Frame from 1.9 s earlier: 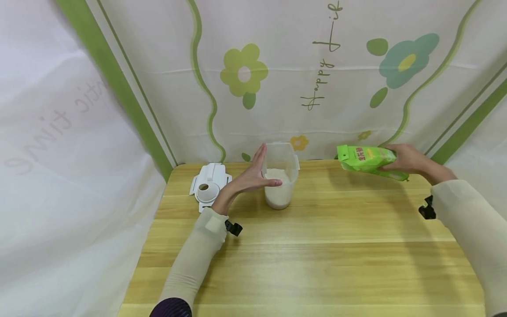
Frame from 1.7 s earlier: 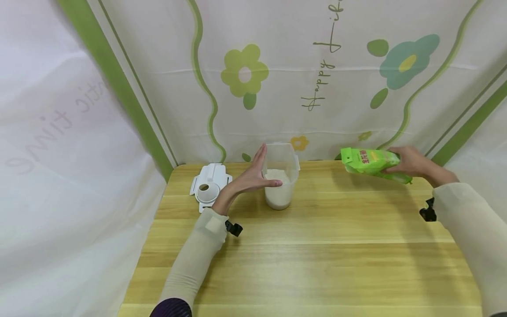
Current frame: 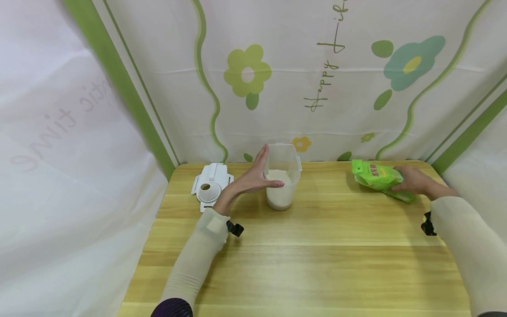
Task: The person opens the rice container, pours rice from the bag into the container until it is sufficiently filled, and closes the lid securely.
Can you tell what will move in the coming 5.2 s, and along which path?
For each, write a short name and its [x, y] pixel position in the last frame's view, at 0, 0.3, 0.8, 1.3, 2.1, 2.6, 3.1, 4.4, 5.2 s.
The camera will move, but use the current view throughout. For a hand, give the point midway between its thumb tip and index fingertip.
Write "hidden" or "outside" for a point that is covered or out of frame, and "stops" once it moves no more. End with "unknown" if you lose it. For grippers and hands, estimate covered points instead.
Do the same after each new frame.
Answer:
right hand: [396, 181] [393, 182] [387, 181] [387, 180] [379, 173] [369, 172] [355, 171] [322, 174] [310, 178]

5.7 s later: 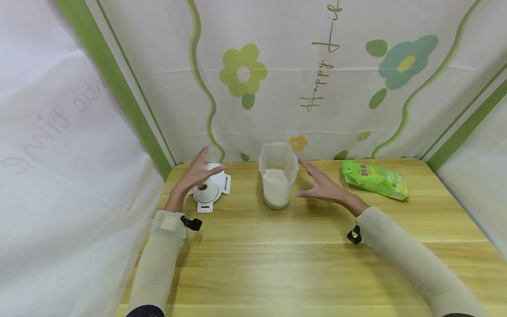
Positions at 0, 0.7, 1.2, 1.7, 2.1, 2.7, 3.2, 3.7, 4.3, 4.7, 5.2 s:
white container lid with spout: [211, 187] [211, 187] [211, 187] [211, 187] [211, 187] [211, 187] [212, 188] [213, 187] [216, 183] [220, 178] [225, 170]
left hand: [214, 156] [208, 162] [208, 169] [208, 170] [209, 171] [211, 171] [211, 171] [212, 171] [213, 166] [216, 161] [222, 151]
right hand: [298, 176] [291, 178] stops

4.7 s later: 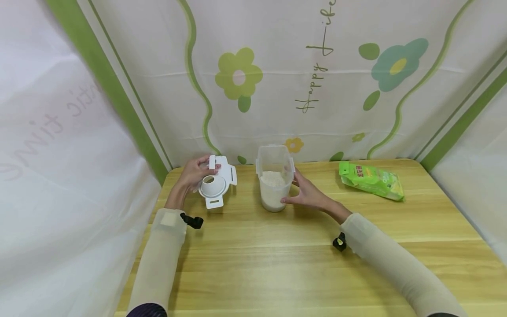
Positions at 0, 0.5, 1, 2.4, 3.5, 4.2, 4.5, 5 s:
white container lid with spout: [216, 180] [222, 171] [226, 164] [258, 160] [276, 163] stops
left hand: [213, 163] [218, 154] [224, 146] [257, 140] [275, 143] [278, 145] [276, 145] [268, 143]

